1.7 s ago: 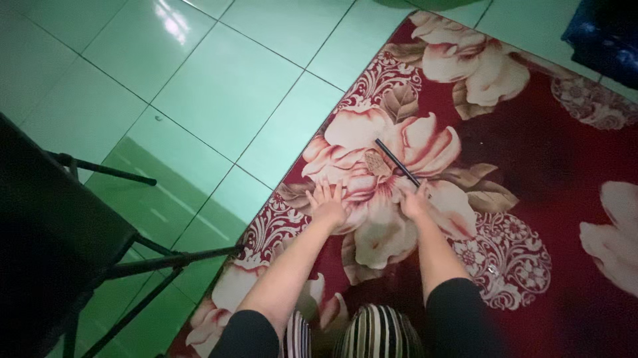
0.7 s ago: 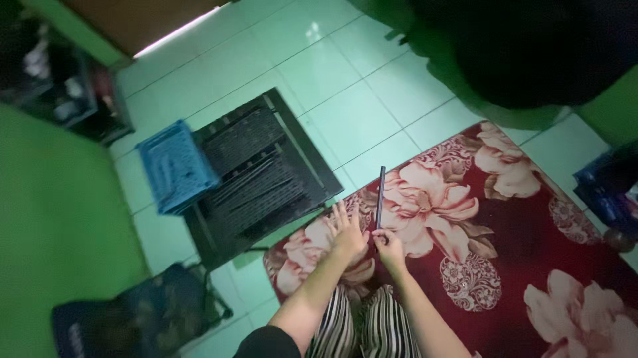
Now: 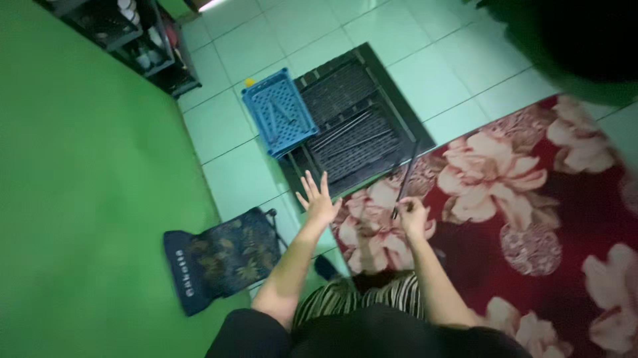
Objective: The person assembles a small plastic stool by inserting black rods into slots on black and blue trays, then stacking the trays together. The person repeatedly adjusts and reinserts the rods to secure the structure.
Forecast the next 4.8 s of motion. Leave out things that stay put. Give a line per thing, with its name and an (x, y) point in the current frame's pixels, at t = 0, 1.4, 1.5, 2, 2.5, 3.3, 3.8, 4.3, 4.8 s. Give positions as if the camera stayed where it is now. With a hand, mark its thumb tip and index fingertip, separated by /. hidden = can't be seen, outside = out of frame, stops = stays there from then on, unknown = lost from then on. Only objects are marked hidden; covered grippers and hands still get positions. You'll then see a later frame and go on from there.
black rod: (406, 179) (303, 96) (299, 90) (316, 72) (316, 72) (316, 72) hidden hidden hidden
black perforated tray: (337, 92) (337, 92) (337, 92) (337, 92) (337, 92) outside (323, 91) (322, 97) (325, 99)
left hand: (341, 201)/(322, 173) (252, 130)/(235, 104) (251, 124)/(236, 97) (283, 98)/(286, 76) (279, 50)/(269, 34) (268, 23)/(272, 14) (286, 95)/(290, 92) (289, 102)/(293, 93) (293, 103)/(297, 100)
right hand: (396, 200)/(401, 197) (305, 133)/(313, 133) (303, 123)/(310, 122) (330, 138)/(342, 150) (338, 141)/(340, 148) (341, 121)/(356, 133) (334, 131)/(345, 129) (334, 136)/(341, 133) (333, 142)/(340, 137)

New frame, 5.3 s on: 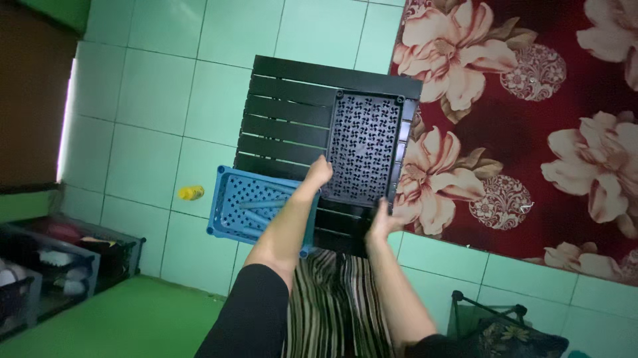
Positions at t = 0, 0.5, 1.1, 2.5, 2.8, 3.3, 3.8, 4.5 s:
black perforated tray: (364, 148) (385, 142) (336, 137) (296, 119) (296, 119) (296, 121) (290, 125) (290, 129)
black perforated tray holding rods: hidden (381, 146) (333, 140) hidden hidden (300, 125) (294, 129) hidden
blue perforated tray holding blue rods: (263, 210) (263, 210) (263, 210) (282, 196) (282, 192) (282, 196) stops
left hand: (330, 162)/(325, 160) (353, 162)/(345, 155) (280, 120)/(282, 119) (233, 176)/(236, 167) (229, 163)/(228, 157) (239, 129)/(251, 133) (236, 139)/(243, 145) (235, 203)/(230, 187)
right hand: (382, 196)/(397, 207) (374, 187)/(402, 186) (369, 166)/(388, 151) (325, 205)/(331, 204) (332, 196)/(348, 193) (343, 147)/(346, 152) (337, 149)/(344, 151) (324, 200)/(328, 200)

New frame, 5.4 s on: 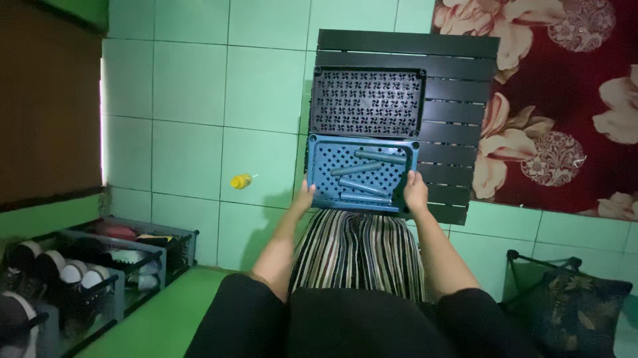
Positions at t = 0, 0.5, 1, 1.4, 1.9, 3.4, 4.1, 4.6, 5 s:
left hand: (316, 180)/(310, 172) (316, 181)/(309, 176) (315, 182)/(311, 178) (316, 181)/(311, 177) (320, 189)/(309, 195) (320, 190)/(306, 195) (320, 191)/(305, 194) (296, 131)/(279, 126) (305, 116)/(305, 117)
right hand: (410, 169)/(410, 173) (405, 174)/(412, 170) (401, 173)/(408, 175) (400, 173)/(409, 172) (397, 191)/(406, 193) (401, 196)/(409, 197) (400, 196)/(408, 195) (430, 135)/(449, 131) (408, 120)/(407, 122)

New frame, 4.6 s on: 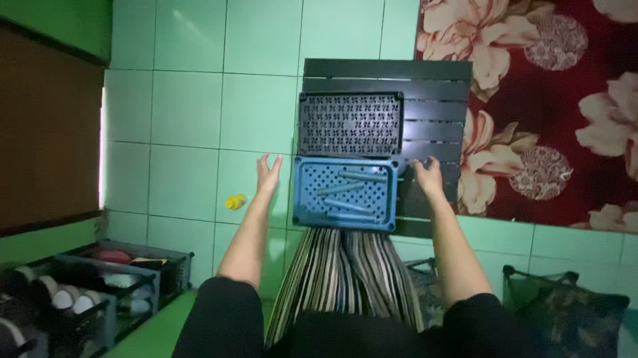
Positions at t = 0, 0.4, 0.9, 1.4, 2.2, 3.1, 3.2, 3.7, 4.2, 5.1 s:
black perforated tray: (350, 124) (347, 127) (349, 105) (348, 101) (357, 104) (360, 130) (360, 129) (360, 129) (403, 126) (452, 185)
black perforated tray holding rods: hidden (348, 130) (349, 109) (347, 104) (357, 107) (360, 133) (360, 132) (360, 132) (402, 130) (449, 185)
left hand: (283, 154)/(267, 149) (292, 140)/(293, 140) (296, 121)/(301, 123) (290, 110)/(290, 106) (303, 118)/(308, 127) (310, 145)/(310, 145) (310, 145)/(309, 145) (311, 142)/(308, 144) (350, 123)/(349, 125) (438, 139)/(413, 117)
right hand: (412, 157)/(430, 153) (391, 143)/(391, 144) (398, 117)/(397, 124) (396, 127)/(397, 131) (406, 117)/(407, 124) (405, 146)/(407, 150) (405, 147)/(407, 151) (408, 146)/(405, 148) (441, 154)/(445, 160) (444, 229)/(440, 229)

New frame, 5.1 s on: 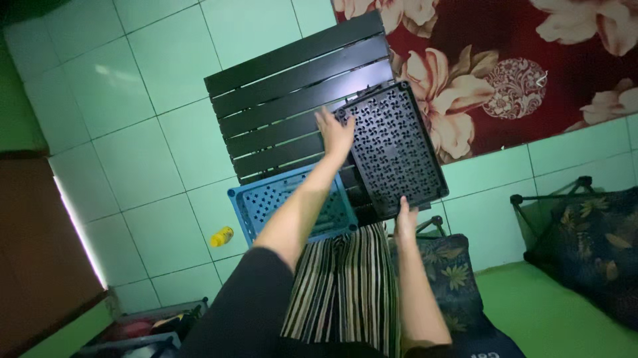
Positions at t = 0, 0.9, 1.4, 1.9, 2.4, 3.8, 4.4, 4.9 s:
black perforated tray: (392, 150) (388, 148) (392, 163) (392, 160) (383, 158) (369, 159) (317, 151) (277, 128)
black perforated tray holding rods: (389, 151) (388, 150) (393, 164) (392, 163) hidden (388, 170) stops
left hand: (355, 113)/(320, 101) (376, 188)/(366, 190) (378, 202)/(374, 202) (378, 203)/(378, 211) (395, 212)/(386, 216) (334, 196)/(334, 189) (306, 204)/(308, 197) (261, 179)/(264, 172)
right hand: (405, 194)/(405, 192) (427, 150)/(421, 145) (426, 167)/(426, 164) (426, 165)/(425, 161) (421, 185)/(428, 178) (460, 150)/(457, 139) (406, 165)/(394, 156) (350, 130)/(345, 139)

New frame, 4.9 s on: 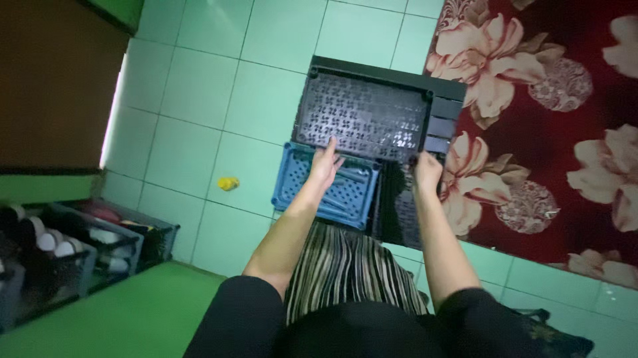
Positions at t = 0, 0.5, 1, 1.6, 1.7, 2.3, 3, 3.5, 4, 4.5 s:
black perforated tray: (363, 115) (382, 97) (381, 112) (379, 112) (374, 115) stops
black rod: hidden hidden hidden hidden hidden (444, 204) (446, 202) (437, 199) (391, 174) (387, 167)
left hand: (333, 138)/(333, 137) (291, 123)/(281, 118) (293, 110)/(287, 104) (302, 115)/(293, 107) (318, 120)/(308, 109) (377, 180)/(371, 165) (365, 188)/(359, 175) (370, 183)/(364, 171) (363, 160)/(352, 126) (335, 149)/(331, 132)
right hand: (422, 151)/(413, 156) (424, 116)/(425, 115) (417, 129)/(423, 133) (423, 122)/(433, 123) (438, 129)/(449, 127) (416, 243)/(424, 233) (444, 225)/(447, 227) (433, 231)/(442, 224) (424, 204)/(421, 193) (428, 182)/(422, 176)

